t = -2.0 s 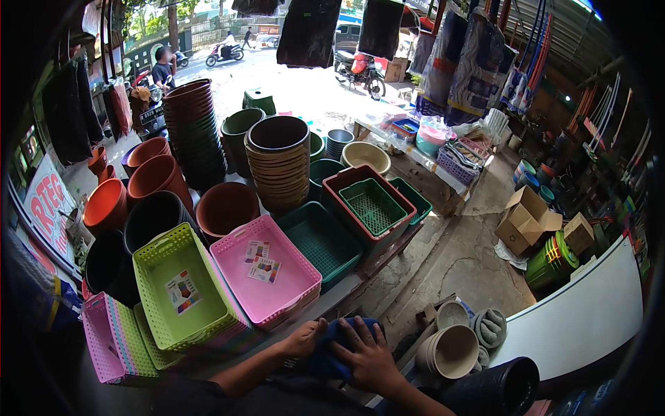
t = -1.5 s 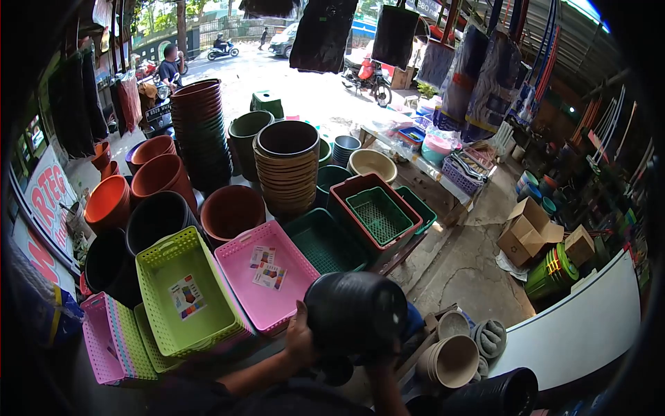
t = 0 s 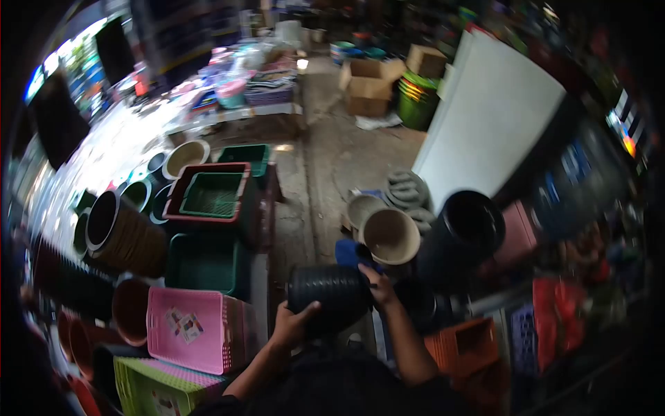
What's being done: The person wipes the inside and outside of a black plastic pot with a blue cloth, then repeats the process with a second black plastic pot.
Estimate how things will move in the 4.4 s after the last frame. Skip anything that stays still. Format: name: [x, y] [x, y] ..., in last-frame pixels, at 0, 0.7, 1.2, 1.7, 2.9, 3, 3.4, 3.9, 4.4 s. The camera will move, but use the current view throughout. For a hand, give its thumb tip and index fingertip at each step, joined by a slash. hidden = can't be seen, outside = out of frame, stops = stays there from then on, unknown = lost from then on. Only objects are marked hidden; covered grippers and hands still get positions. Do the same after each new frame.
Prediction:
blue cloth: [351, 254] [452, 343] [447, 346] [369, 302] [303, 293] [305, 290] [302, 282] [299, 282] [313, 289]
black plastic pot: [329, 297] [407, 293] [410, 304] stops
left hand: [320, 303]/[319, 298] [408, 325]/[408, 319] [417, 333]/[418, 319] [360, 292]/[366, 297] [285, 297]/[298, 286] [278, 293]/[286, 278] [293, 296]/[292, 275] [287, 295]/[300, 279] [297, 296]/[307, 290]
right hand: [358, 275]/[352, 269] [462, 349]/[455, 342] [451, 348]/[446, 343] [382, 315]/[382, 304] [320, 303]/[321, 292] [330, 292]/[330, 287] [304, 309]/[299, 289] [305, 318]/[296, 292] [331, 254]/[326, 253]

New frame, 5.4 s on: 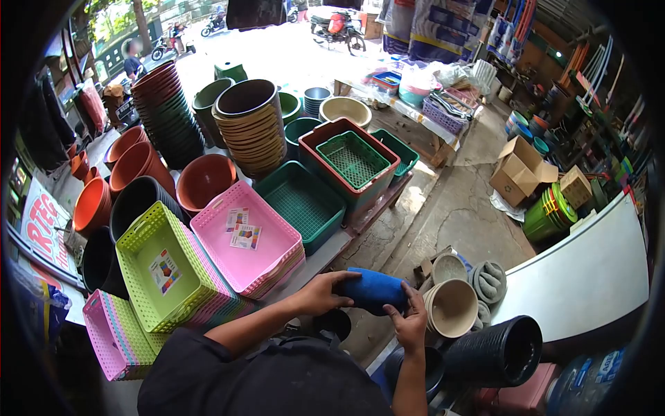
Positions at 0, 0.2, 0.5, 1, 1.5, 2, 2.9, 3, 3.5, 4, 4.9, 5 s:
blue cloth: [372, 291] [367, 292] [368, 289] [367, 308] [369, 299] [356, 332] [339, 337] [339, 338] [352, 335] [362, 327] hidden hidden
black plastic pot: [332, 324] [332, 324] [332, 324] [332, 324] [332, 324] [332, 324] [332, 320] [333, 321] [342, 322] [350, 302] [362, 293] [363, 293]
left hand: [352, 304]/[360, 276] [345, 297]/[352, 271] [338, 287]/[343, 266] [352, 288]/[364, 297] [351, 288]/[365, 294] [314, 321]/[312, 319] [316, 323]/[314, 315] [317, 324]/[313, 316] [325, 323]/[318, 309] [325, 316]/[319, 276] [335, 301]/[325, 264] [336, 305]/[328, 266]
right hand: [393, 303]/[405, 285] [387, 308]/[397, 288] [394, 294]/[399, 287] [398, 287]/[395, 285] [395, 316]/[370, 302] [362, 331]/[359, 330] [348, 334]/[351, 336] [348, 335]/[352, 337] [361, 333]/[368, 329] [374, 318]/[380, 314] [337, 305]/[335, 294] [336, 306]/[334, 296]

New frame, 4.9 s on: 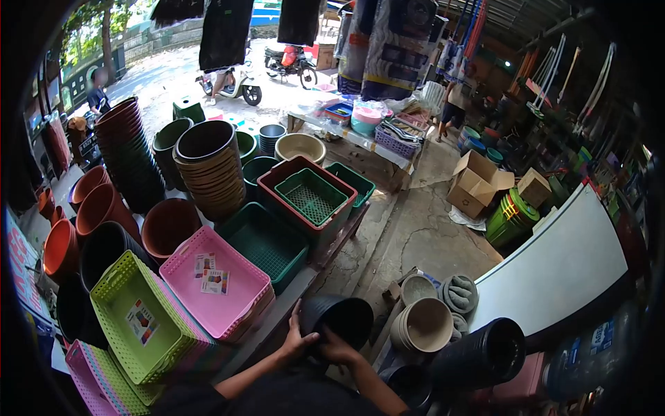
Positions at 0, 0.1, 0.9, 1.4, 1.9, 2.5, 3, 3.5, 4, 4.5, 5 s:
blue cloth: hidden hidden hidden hidden hidden [332, 318] [349, 326] [333, 323] [345, 344] [375, 331] [345, 333]
black plastic pot: [338, 326] [338, 326] [341, 320] [350, 314] [347, 308] [347, 304] [339, 313] [326, 300] [330, 325] [333, 335] [333, 348]
left hand: [314, 336]/[297, 302] [315, 340]/[301, 304] [319, 325]/[316, 294] [329, 334]/[315, 291] [324, 327]/[314, 283] [330, 327]/[311, 283] [307, 314]/[306, 283] [291, 299]/[311, 303] [321, 343]/[314, 324] [330, 341]/[326, 340] [318, 320]/[325, 333]
right hand: [316, 340]/[312, 330] [315, 341]/[311, 332] [337, 329]/[338, 325] [325, 308]/[325, 305] [323, 332]/[323, 326] [331, 317]/[323, 313] [356, 334]/[352, 314] [324, 352]/[323, 319] [349, 357]/[337, 347] [372, 344]/[367, 321] [343, 341]/[336, 315]

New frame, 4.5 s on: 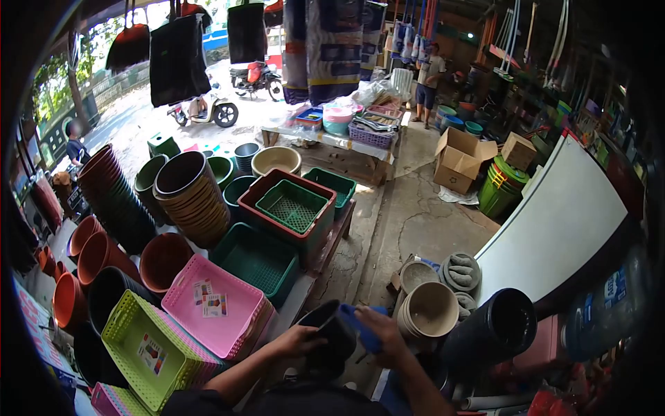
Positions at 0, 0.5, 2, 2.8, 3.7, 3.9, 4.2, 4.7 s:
blue cloth: [364, 327] [334, 333] [373, 306] [416, 341] outside outside [440, 409] [391, 348]
black plastic pot: [326, 337] [327, 349] [337, 325] [381, 338] [422, 373] stops
left hand: [325, 344]/[323, 343] [306, 324]/[318, 336] [312, 314]/[321, 315] [383, 348]/[381, 344] [397, 397]/[401, 387] [395, 397]/[400, 388] [412, 398]/[423, 388] [369, 338]/[391, 340]
right hand: [363, 340]/[353, 318] [334, 341]/[321, 317] [374, 302]/[354, 300] [407, 350]/[402, 345] outside outside [442, 412]/[441, 405] [370, 374]/[403, 342]

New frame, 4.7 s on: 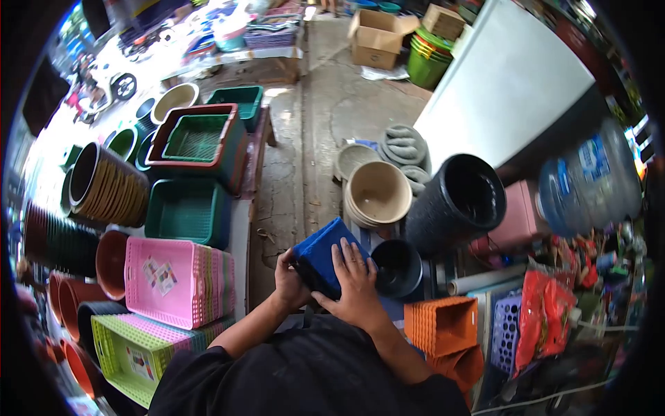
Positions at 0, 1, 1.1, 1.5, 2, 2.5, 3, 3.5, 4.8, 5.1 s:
blue cloth: [328, 257] [259, 246] [257, 243] [267, 237] [265, 245] [275, 259] [288, 264] [311, 291] [309, 278] [309, 270]
black plastic pot: hidden hidden hidden hidden hidden hidden [294, 281] [294, 281] [294, 277] [291, 264]
left hand: [298, 253]/[328, 246] [262, 262]/[260, 234] [264, 263]/[253, 226] [271, 262]/[261, 223] [252, 250]/[265, 224] [257, 252]/[282, 245] [290, 271]/[288, 253] [278, 289]/[273, 288] [278, 283]/[271, 278] [261, 276]/[262, 257]
right hand: [316, 296]/[340, 247] [279, 258]/[274, 226] [276, 260]/[269, 228] [268, 269]/[259, 238] [271, 272]/[261, 240] [273, 263]/[287, 222] [294, 272]/[293, 261] [312, 289]/[314, 287] [312, 273]/[317, 266] [315, 259]/[321, 257]

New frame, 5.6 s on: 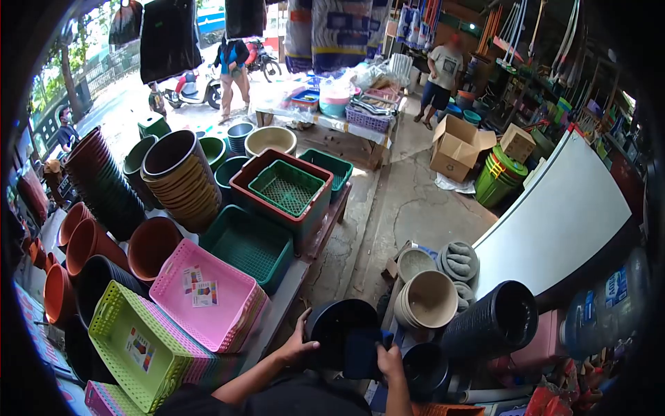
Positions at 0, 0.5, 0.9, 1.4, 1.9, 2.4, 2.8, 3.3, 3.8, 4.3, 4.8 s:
blue cloth: [365, 354] [349, 327] hidden hidden hidden [319, 333] [335, 333] [367, 311] [332, 346] [348, 358] [356, 341]
black plastic pot: [341, 333] [331, 321] [330, 318] [340, 320] [343, 314] [340, 310] [337, 307] [343, 329] [335, 311] [344, 339] [338, 351]
left hand: [319, 348]/[311, 310] [314, 340]/[291, 304] [313, 346]/[290, 300] [316, 337]/[303, 294] [323, 334]/[309, 294] [305, 320]/[306, 289] [311, 319]/[307, 287] [325, 338]/[313, 307] [307, 320]/[301, 301] [329, 356]/[329, 325] [332, 324]/[341, 331]
right hand: [378, 346]/[381, 342] [351, 333]/[348, 319] [318, 343]/[320, 335] [335, 341]/[333, 333] [320, 336]/[318, 334] [324, 342]/[318, 336] [341, 342]/[342, 320] [389, 298]/[367, 297] [333, 366]/[333, 340] [363, 362]/[348, 352] [369, 360]/[359, 331]

